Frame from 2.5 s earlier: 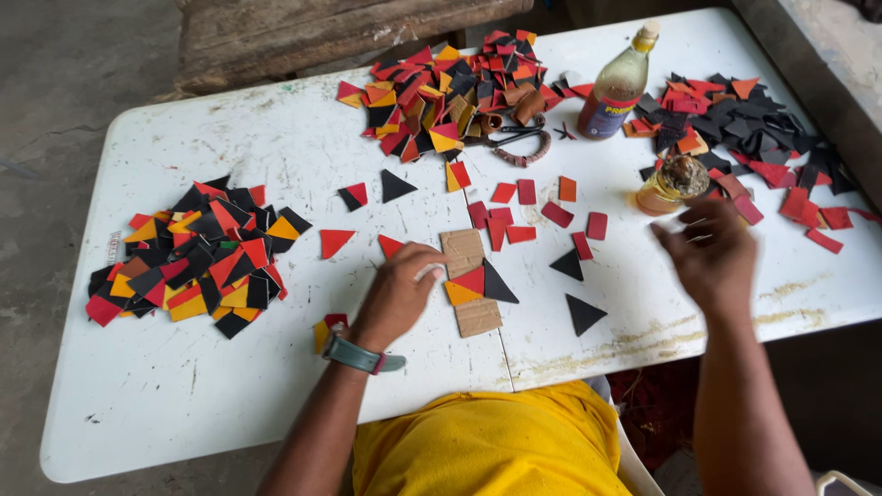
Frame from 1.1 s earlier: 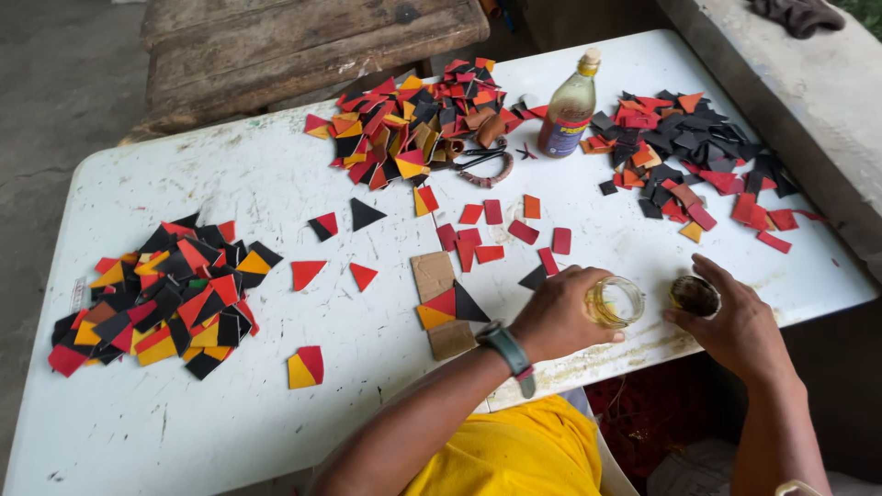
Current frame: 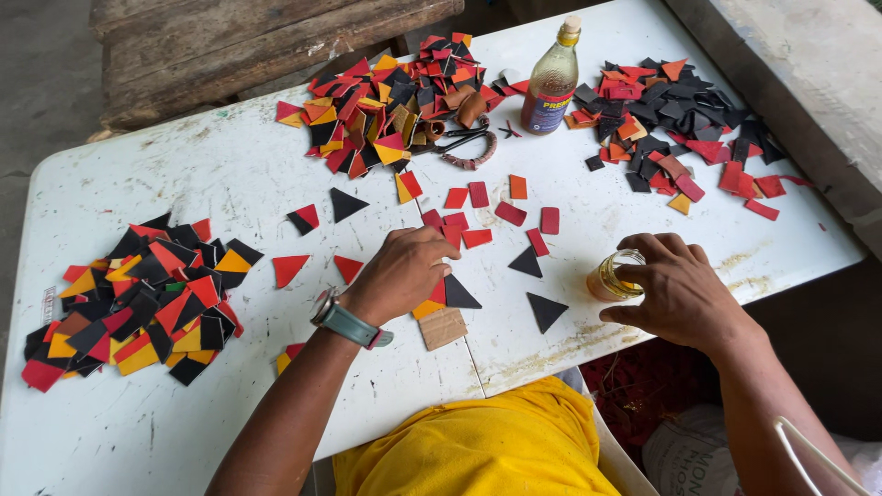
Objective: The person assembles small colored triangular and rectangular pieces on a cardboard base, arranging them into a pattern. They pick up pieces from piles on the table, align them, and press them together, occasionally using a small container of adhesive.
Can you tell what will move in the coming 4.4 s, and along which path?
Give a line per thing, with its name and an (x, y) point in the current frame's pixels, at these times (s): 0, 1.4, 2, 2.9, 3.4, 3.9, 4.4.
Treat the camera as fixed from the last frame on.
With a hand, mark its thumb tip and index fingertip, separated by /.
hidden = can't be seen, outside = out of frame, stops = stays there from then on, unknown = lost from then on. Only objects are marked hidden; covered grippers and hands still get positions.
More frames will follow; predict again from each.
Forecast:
black triangle piece: (459, 295) (471, 256) (476, 291) (474, 298) (476, 307) (471, 300) (452, 292)
left hand: (449, 268)/(456, 256) (468, 274)/(463, 244) (464, 304)/(467, 274) (461, 310)/(466, 280) (465, 316)/(470, 286) (461, 311)/(465, 283) (445, 312)/(441, 262)
right hand: (607, 320)/(609, 275) (636, 341)/(633, 287) (530, 360)/(498, 282) (514, 358)/(498, 305) (516, 369)/(499, 318) (500, 386)/(484, 342) (638, 269)/(654, 224)

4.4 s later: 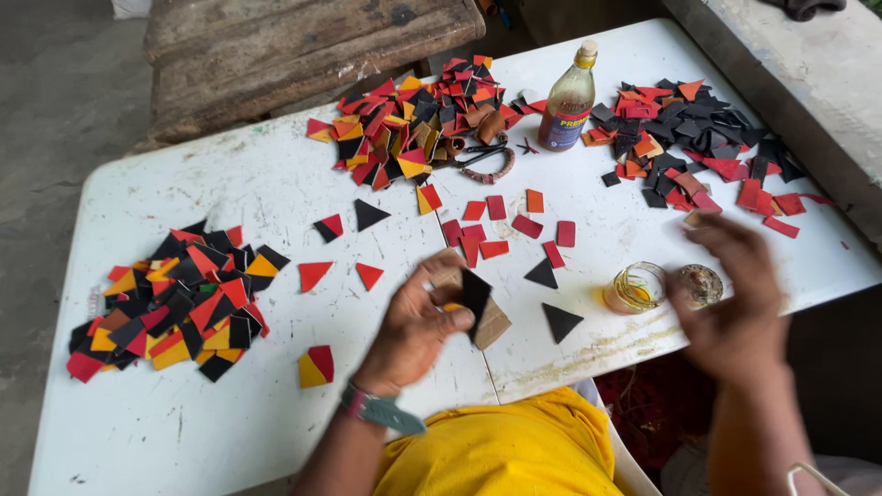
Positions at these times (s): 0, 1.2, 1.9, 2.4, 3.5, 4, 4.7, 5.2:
small glass glue jar: (634, 289) (634, 289) (634, 289) (634, 289) (633, 284) (508, 200) (444, 178) (449, 183)
crusty round jar lid: (697, 287) (699, 290) (693, 264) (653, 291) (665, 274) (519, 181) (447, 160) (450, 164)
black triangle piece: (474, 298) hidden (420, 313) stops
red and yellow piece: hidden (467, 309) (372, 332) (360, 326) stops
left hand: (467, 316)/(464, 268) (458, 290)/(455, 293) (385, 317)/(382, 310) (390, 298)/(373, 288) (655, 319)/(634, 272) (403, 225)/(381, 199) (320, 225)/(310, 213) (346, 230)/(329, 221)
right hand: (658, 279)/(674, 235) (688, 308)/(710, 273) (696, 291)/(716, 248) (651, 316)/(651, 266) (662, 305)/(672, 263) (499, 214)/(526, 145) (440, 187)/(477, 127) (365, 225)/(371, 196)

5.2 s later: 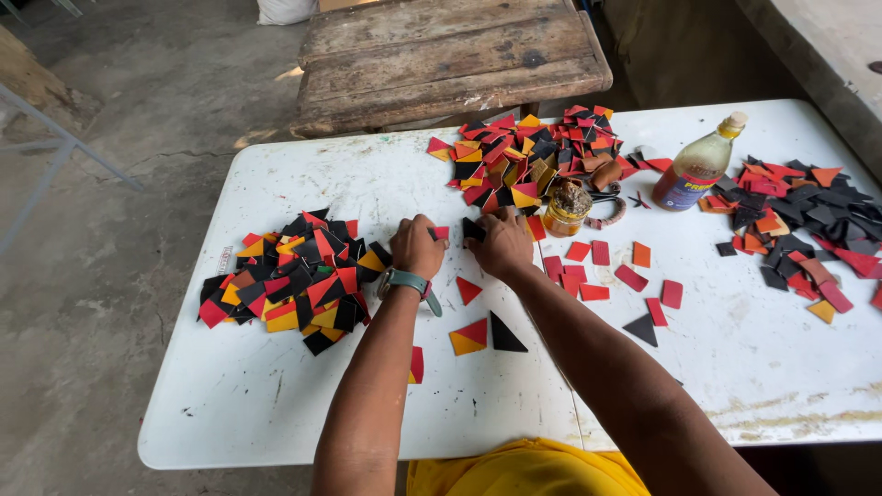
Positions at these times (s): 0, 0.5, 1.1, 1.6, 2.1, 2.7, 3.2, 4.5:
red and black piece: (438, 234) (492, 293) (537, 324) (536, 330) (538, 334) stops
black triangle piece: (473, 230) (538, 297) (570, 319) (567, 326) (567, 328) (568, 327) (570, 332) (571, 341)
left hand: (444, 239)/(430, 228) (497, 302)/(490, 280) (540, 335)/(532, 307) (541, 342)/(527, 306) (545, 348)/(532, 309) (546, 345)/(538, 318) (546, 347)/(532, 319) (544, 350)/(522, 322)
right hand: (467, 239)/(480, 212) (542, 312)/(544, 271) (567, 343)/(572, 291) (561, 354)/(568, 296) (560, 356)/(565, 298) (574, 346)/(569, 294) (566, 353)/(564, 302) (560, 360)/(566, 314)

